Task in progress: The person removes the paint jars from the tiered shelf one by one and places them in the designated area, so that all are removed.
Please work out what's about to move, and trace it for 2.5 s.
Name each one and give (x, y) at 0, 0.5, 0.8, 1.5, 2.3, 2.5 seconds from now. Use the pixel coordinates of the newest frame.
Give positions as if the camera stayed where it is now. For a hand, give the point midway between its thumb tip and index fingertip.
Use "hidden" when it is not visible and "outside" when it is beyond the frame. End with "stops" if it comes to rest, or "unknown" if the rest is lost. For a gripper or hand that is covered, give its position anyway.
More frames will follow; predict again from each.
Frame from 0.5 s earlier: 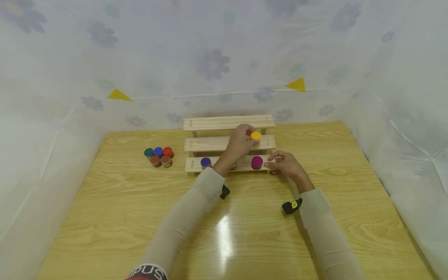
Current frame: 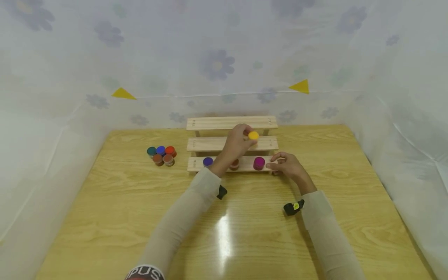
yellow paint jar: (253, 137) (246, 139) (239, 141) (226, 141) (206, 143) (203, 142)
left hand: (257, 136) (249, 138) (243, 140) (229, 140) (211, 142) (207, 140)

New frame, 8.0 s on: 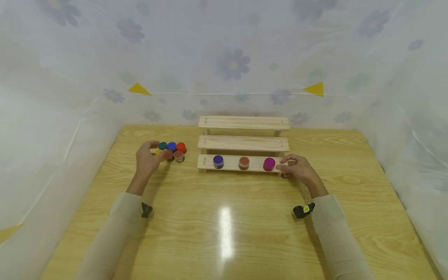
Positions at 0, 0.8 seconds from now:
left hand: (164, 146) (185, 147)

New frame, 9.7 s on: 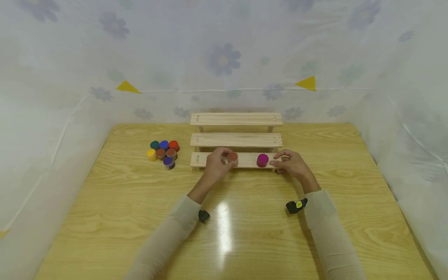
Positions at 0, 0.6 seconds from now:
orange-brown paint jar: (232, 158) (214, 154)
left hand: (237, 158) (220, 154)

